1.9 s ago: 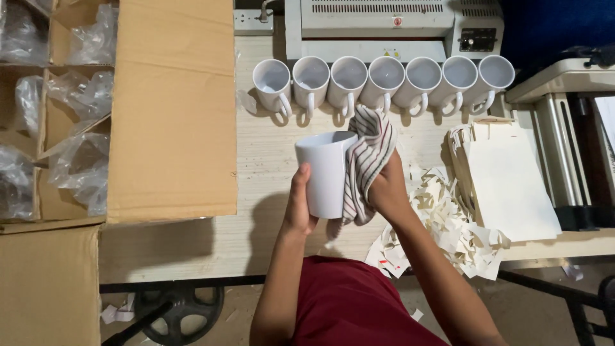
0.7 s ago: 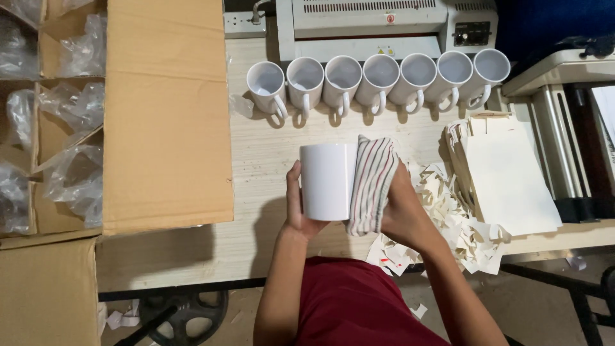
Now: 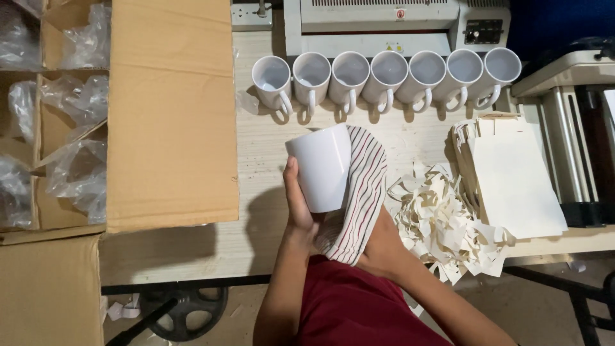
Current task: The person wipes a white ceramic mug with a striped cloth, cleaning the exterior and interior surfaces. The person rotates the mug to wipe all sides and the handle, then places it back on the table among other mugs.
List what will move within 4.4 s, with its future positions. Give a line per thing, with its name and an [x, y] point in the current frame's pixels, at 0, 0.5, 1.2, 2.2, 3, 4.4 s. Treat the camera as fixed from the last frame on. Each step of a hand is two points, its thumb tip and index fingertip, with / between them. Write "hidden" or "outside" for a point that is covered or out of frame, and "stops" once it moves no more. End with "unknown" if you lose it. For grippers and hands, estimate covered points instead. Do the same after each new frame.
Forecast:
white ceramic mug: [322, 169] [345, 179] [364, 190] [352, 183] [383, 212] [331, 176]
striped cloth: [359, 195] [383, 174] [415, 185] [403, 196] [421, 187] [385, 187]
left hand: [288, 160]/[319, 148] [327, 179]/[333, 149] [336, 184]/[353, 156] [314, 178]/[347, 166] [370, 216]/[371, 178] [287, 170]/[326, 160]
right hand: [336, 244]/[349, 195] [363, 189]/[370, 148] [401, 187]/[393, 181] [384, 196]/[379, 193] [413, 196]/[415, 193] [371, 189]/[367, 179]

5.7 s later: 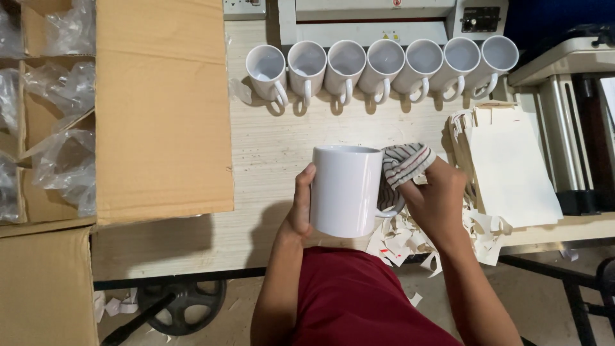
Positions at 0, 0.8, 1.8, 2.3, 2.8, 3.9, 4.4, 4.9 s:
white ceramic mug: [345, 191] [341, 190] [340, 192] [339, 188] [323, 165] [309, 149] [311, 151] [315, 147]
striped cloth: [404, 169] [398, 172] [397, 178] [393, 172] [371, 180] [344, 193] [354, 178] [345, 208]
left hand: [311, 168]/[348, 174] [308, 166]/[341, 168] [306, 165]/[340, 172] [304, 164]/[337, 167] [283, 162]/[316, 145] [272, 155]/[306, 141] [280, 155]/[319, 140] [307, 161]/[294, 135]
right hand: [394, 173]/[396, 152] [396, 183]/[397, 168] [389, 181]/[395, 169] [390, 176]/[391, 165] [377, 177]/[360, 176] [321, 245]/[321, 208] [321, 209]/[331, 177] [330, 222]/[334, 194]

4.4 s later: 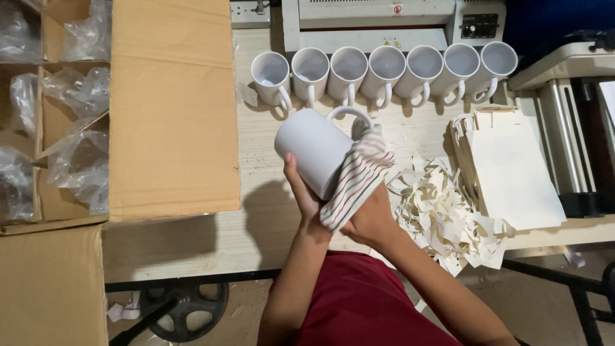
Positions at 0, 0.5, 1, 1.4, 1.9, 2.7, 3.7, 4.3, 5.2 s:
white ceramic mug: [316, 153] [320, 148] [340, 161] [361, 161] [360, 170] [347, 165] [353, 165] [339, 168] [341, 159]
striped cloth: [358, 179] [349, 208] [367, 180] [372, 199] [380, 196] [365, 195] [380, 173] [400, 191] [360, 172]
left hand: [286, 156]/[324, 142] [313, 162]/[300, 137] [309, 161]/[313, 136] [337, 158]/[323, 138] [336, 158]/[322, 159] [309, 154]/[314, 174] [321, 160]/[323, 178] [304, 159]/[308, 178] [313, 158]/[321, 176]
right hand: [326, 208]/[336, 178] [335, 222]/[338, 195] [364, 154]/[358, 136] [391, 149]/[366, 145] [389, 165]/[372, 162] [379, 168]/[359, 164] [375, 163]/[374, 149] [402, 183]/[395, 175] [336, 189]/[334, 169]

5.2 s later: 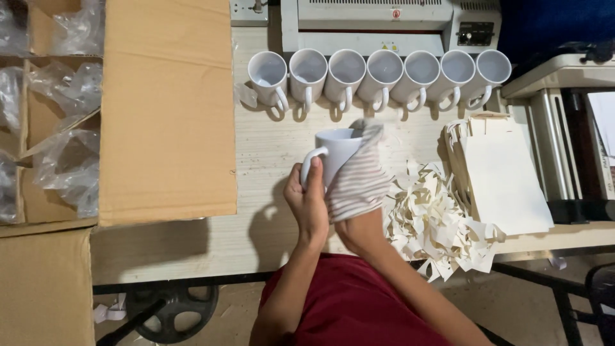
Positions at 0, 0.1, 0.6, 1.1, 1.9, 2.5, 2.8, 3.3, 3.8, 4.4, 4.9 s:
white ceramic mug: [341, 163] [337, 164] [334, 166] [347, 168] [348, 171] [346, 173] [341, 174] [334, 175] [335, 176] [333, 175] [346, 178]
striped cloth: [360, 177] [354, 184] [358, 149] [365, 191] [373, 187] [375, 181] [375, 169] [372, 183] [373, 180] [367, 208] [382, 166]
left hand: [313, 162]/[320, 180] [308, 161]/[316, 177] [315, 163]/[326, 170] [300, 156]/[306, 177] [297, 151]/[310, 161] [324, 163]/[302, 143] [315, 162]/[307, 147] [298, 155]/[335, 153] [305, 158]/[337, 156] [298, 155]/[344, 155] [325, 165]/[330, 144]
right hand: [335, 194]/[334, 174] [327, 203]/[328, 191] [349, 140]/[345, 127] [370, 154]/[350, 152] [374, 162]/[359, 162] [386, 152]/[357, 157] [374, 169]/[361, 163] [359, 207]/[352, 210] [360, 213]/[361, 179] [351, 242]/[348, 213] [376, 160]/[359, 159]

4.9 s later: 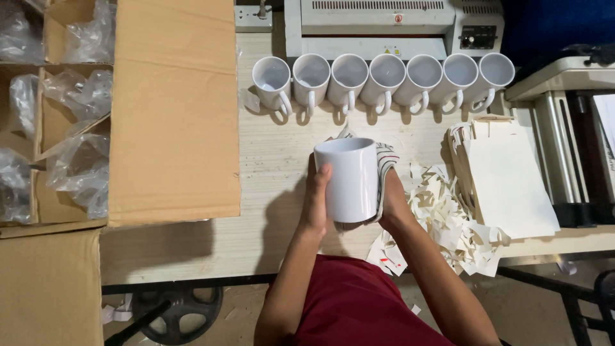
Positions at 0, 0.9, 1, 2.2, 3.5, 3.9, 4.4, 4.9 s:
white ceramic mug: [348, 180] [350, 174] [351, 168] [356, 167] [375, 181] [370, 182] [363, 183] [357, 186]
striped cloth: [383, 168] [382, 195] [381, 186] [391, 168] [408, 179] [384, 217] [389, 203] [389, 179]
left hand: [327, 167]/[332, 146] [310, 161]/[315, 168] [319, 164]/[324, 173] [345, 175]/[354, 182] [350, 186]/[359, 197] [330, 155]/[316, 145] [356, 181]/[329, 156] [339, 190]/[338, 155]
right hand: [377, 162]/[361, 161] [358, 211]/[366, 175] [356, 208]/[366, 172] [394, 164]/[380, 168] [407, 153]/[383, 155] [388, 173]/[365, 173] [383, 172]/[369, 167] [376, 192]/[369, 185]

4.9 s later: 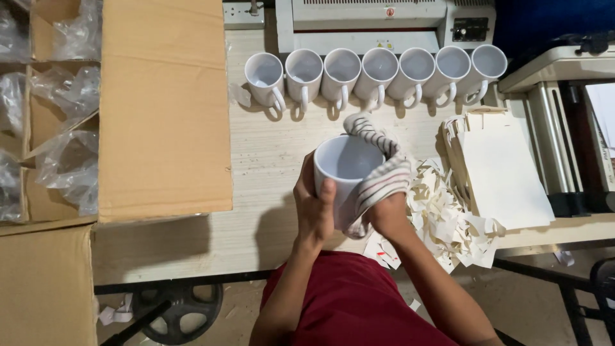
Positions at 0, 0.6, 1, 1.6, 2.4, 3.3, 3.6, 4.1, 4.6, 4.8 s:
white ceramic mug: [348, 179] [342, 174] [335, 161] [318, 162] [332, 187] [356, 183] [347, 182] [347, 187] [353, 185] [352, 187]
striped cloth: [382, 173] [390, 171] [365, 203] [350, 206] [388, 187] [401, 191] [376, 187] [384, 168] [379, 217] [378, 220]
left hand: [329, 183]/[329, 149] [314, 174]/[338, 159] [300, 156]/[338, 149] [278, 154]/[321, 144] [298, 179]/[331, 163] [375, 229]/[340, 150] [365, 204]/[331, 152] [369, 211]/[333, 159] [355, 185]/[343, 167] [353, 189]/[348, 172]
right hand: [370, 186]/[363, 180] [372, 214]/[366, 210] [324, 232]/[340, 184] [323, 224]/[330, 180] [366, 217]/[367, 191] [369, 208]/[374, 194] [364, 228]/[357, 212] [360, 205]/[354, 191] [357, 260]/[350, 244] [358, 258]/[352, 246]

